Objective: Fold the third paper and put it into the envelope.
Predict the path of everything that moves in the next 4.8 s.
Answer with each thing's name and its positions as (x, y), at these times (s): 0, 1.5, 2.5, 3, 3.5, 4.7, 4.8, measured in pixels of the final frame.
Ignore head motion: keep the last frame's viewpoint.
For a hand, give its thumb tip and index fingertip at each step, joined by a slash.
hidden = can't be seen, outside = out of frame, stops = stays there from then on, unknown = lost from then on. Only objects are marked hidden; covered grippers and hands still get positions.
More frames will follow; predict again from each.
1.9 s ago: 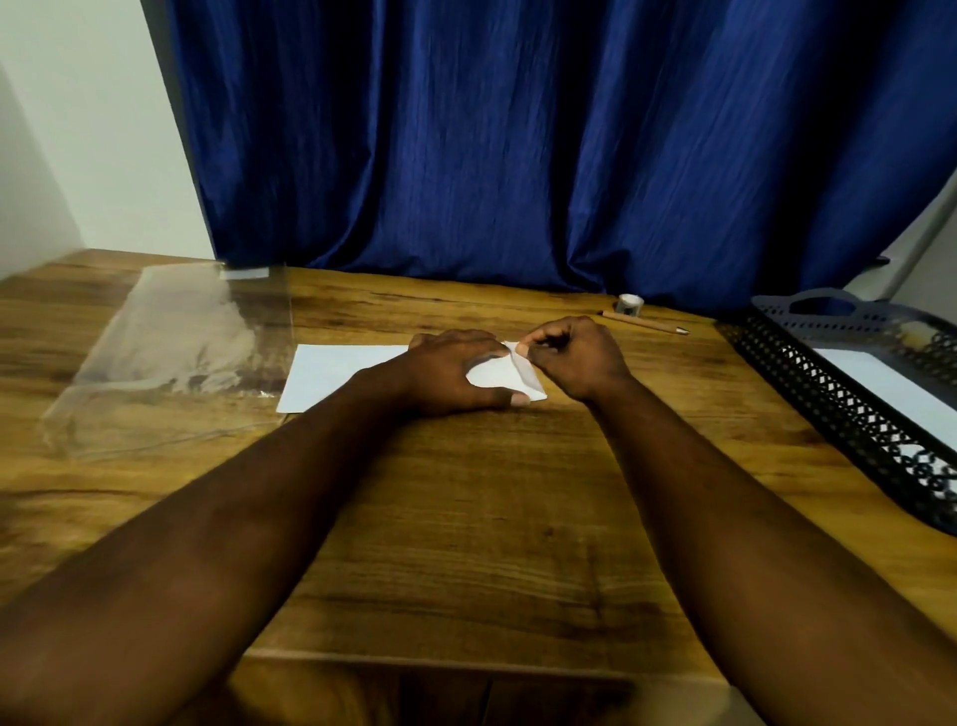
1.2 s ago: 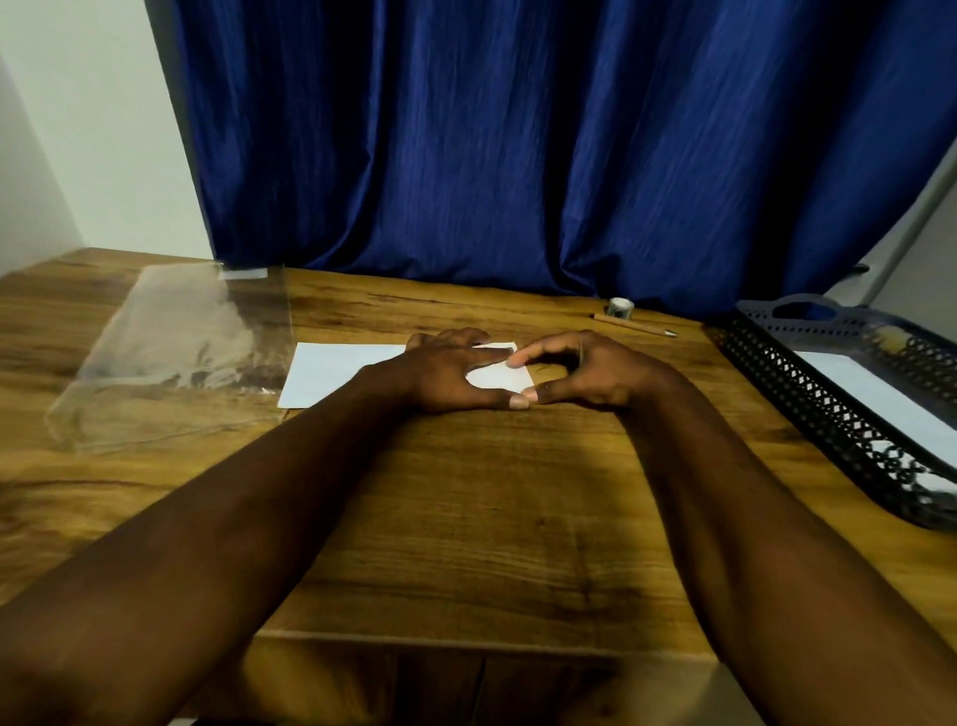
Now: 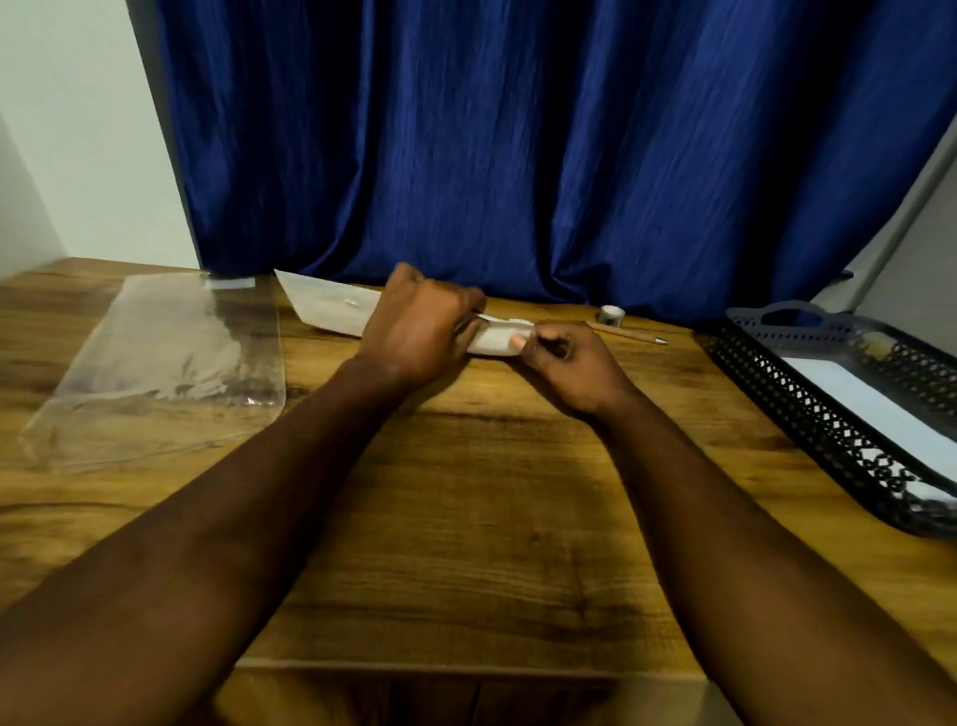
white envelope: (411, 319) (445, 388) stops
small roll of stamps: (610, 316) (610, 311) (526, 292) (498, 291) (485, 323) (494, 325) (503, 323)
left hand: (483, 317)/(478, 310) (530, 364)/(516, 359) (510, 339)/(501, 316) (508, 333)/(494, 283) (493, 349)/(494, 295) (512, 353)/(495, 311) (516, 354)/(494, 304)
right hand: (516, 333)/(511, 351) (571, 333)/(581, 322) (534, 302)/(530, 303) (511, 306)/(496, 310) (508, 320)/(511, 289) (506, 323)/(502, 322) (511, 315)/(506, 316)

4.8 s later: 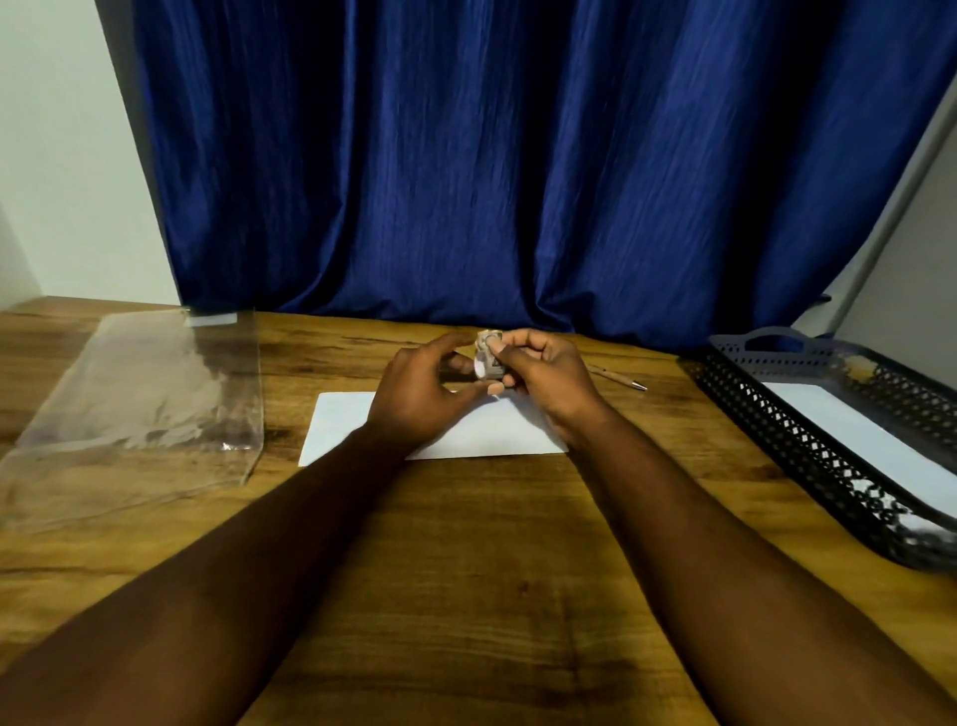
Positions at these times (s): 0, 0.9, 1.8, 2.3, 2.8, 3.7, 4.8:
white envelope: (434, 425) (434, 425) (400, 435) (389, 414) (474, 412) (492, 432) (480, 436)
small roll of stamps: (487, 358) (554, 331) (568, 336) stops
postage stamp: hidden hidden (521, 329) (496, 337) (483, 305) (473, 324) (464, 332)
left hand: (502, 389)/(479, 337) (537, 419)/(517, 379) (475, 379)/(476, 378) (446, 336)/(448, 334) (453, 313)/(467, 303) (463, 319)/(478, 321) (445, 320)/(461, 328)
right hand: (496, 348)/(491, 349) (557, 331)/(557, 330) (514, 349)/(529, 335) (498, 339)/(497, 345) (486, 305)/(481, 315) (478, 319)/(482, 328) (467, 329)/(485, 347)

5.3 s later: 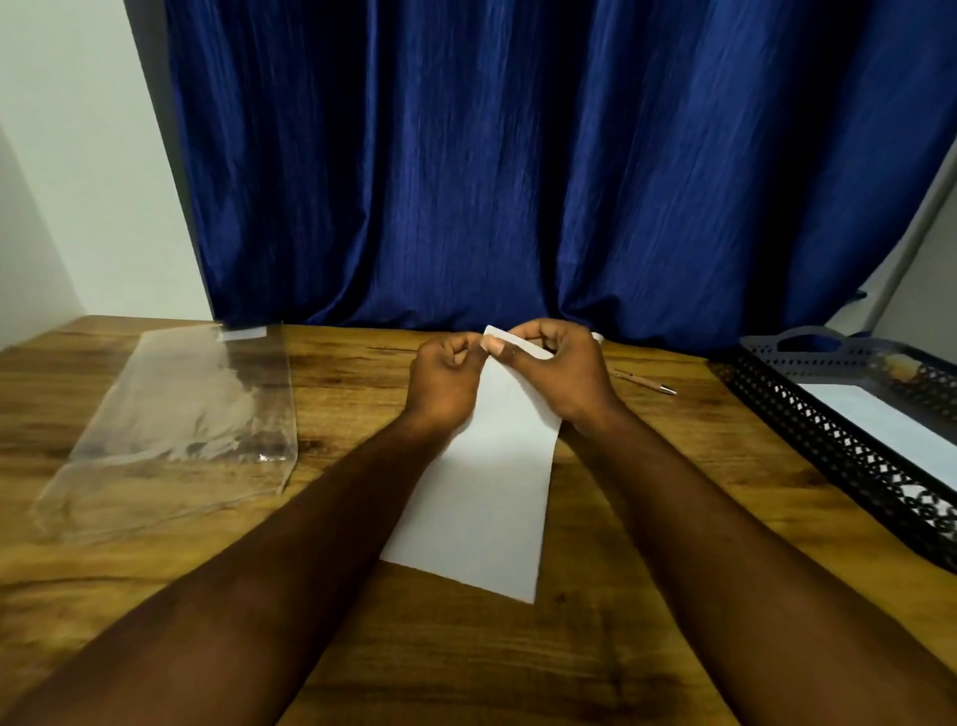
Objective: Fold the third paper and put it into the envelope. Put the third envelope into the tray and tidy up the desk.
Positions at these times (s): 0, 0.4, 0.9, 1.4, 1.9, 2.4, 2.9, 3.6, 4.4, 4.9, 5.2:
white envelope: (490, 457) (493, 468) (508, 406) (492, 396) (532, 382) (783, 336) (900, 438) (930, 448) stops
small roll of stamps: (597, 340) (597, 340) (597, 340) (597, 340) (597, 340) (597, 340) (597, 340) (614, 349) (633, 359) (657, 370) (660, 375)
postage stamp: (493, 346) (510, 361) (567, 335) hidden hidden hidden hidden outside stops
tan pen: (639, 380) (639, 380) (639, 380) (639, 380) (639, 380) (639, 380) (639, 380) (639, 380) (654, 387) (671, 393) (663, 396)
left hand: (483, 339)/(500, 347) (494, 364)/(512, 354) (481, 377)/(472, 364) (460, 356)/(483, 343) (533, 363)/(505, 326) (709, 413)/(682, 401) (797, 461)/(768, 448) (660, 360)/(660, 363) (641, 360)/(634, 362) (667, 376)/(660, 367) (646, 360)/(635, 345)
right hand: (491, 342)/(509, 344) (520, 353)/(518, 359) (593, 342)/(581, 339) (506, 360)/(514, 344) (567, 356)/(568, 358) (847, 325)/(837, 331) outside (715, 362)/(711, 361) (668, 384)/(656, 377) (678, 398)/(668, 385) (682, 396)/(678, 380)

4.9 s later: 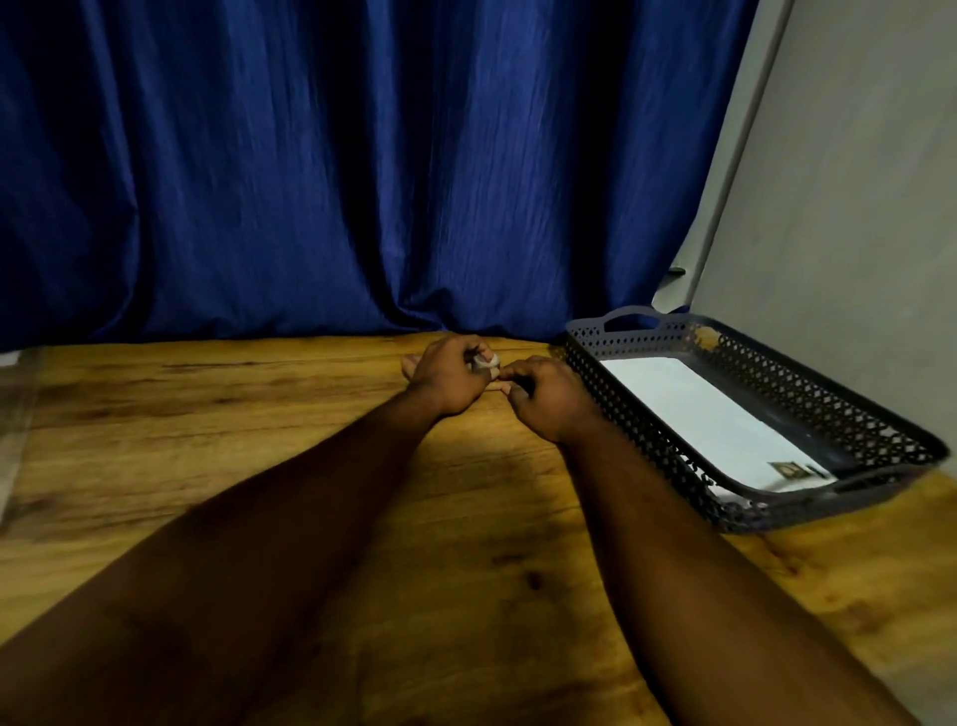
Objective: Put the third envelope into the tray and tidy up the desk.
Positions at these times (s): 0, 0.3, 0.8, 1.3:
left hand: (497, 369)/(489, 360) (471, 354)/(462, 339) (249, 370)/(200, 352) (107, 446)/outside
right hand: (508, 390)/(501, 377) (510, 388)/(508, 372) (367, 405)/(366, 392) (249, 435)/(250, 420)

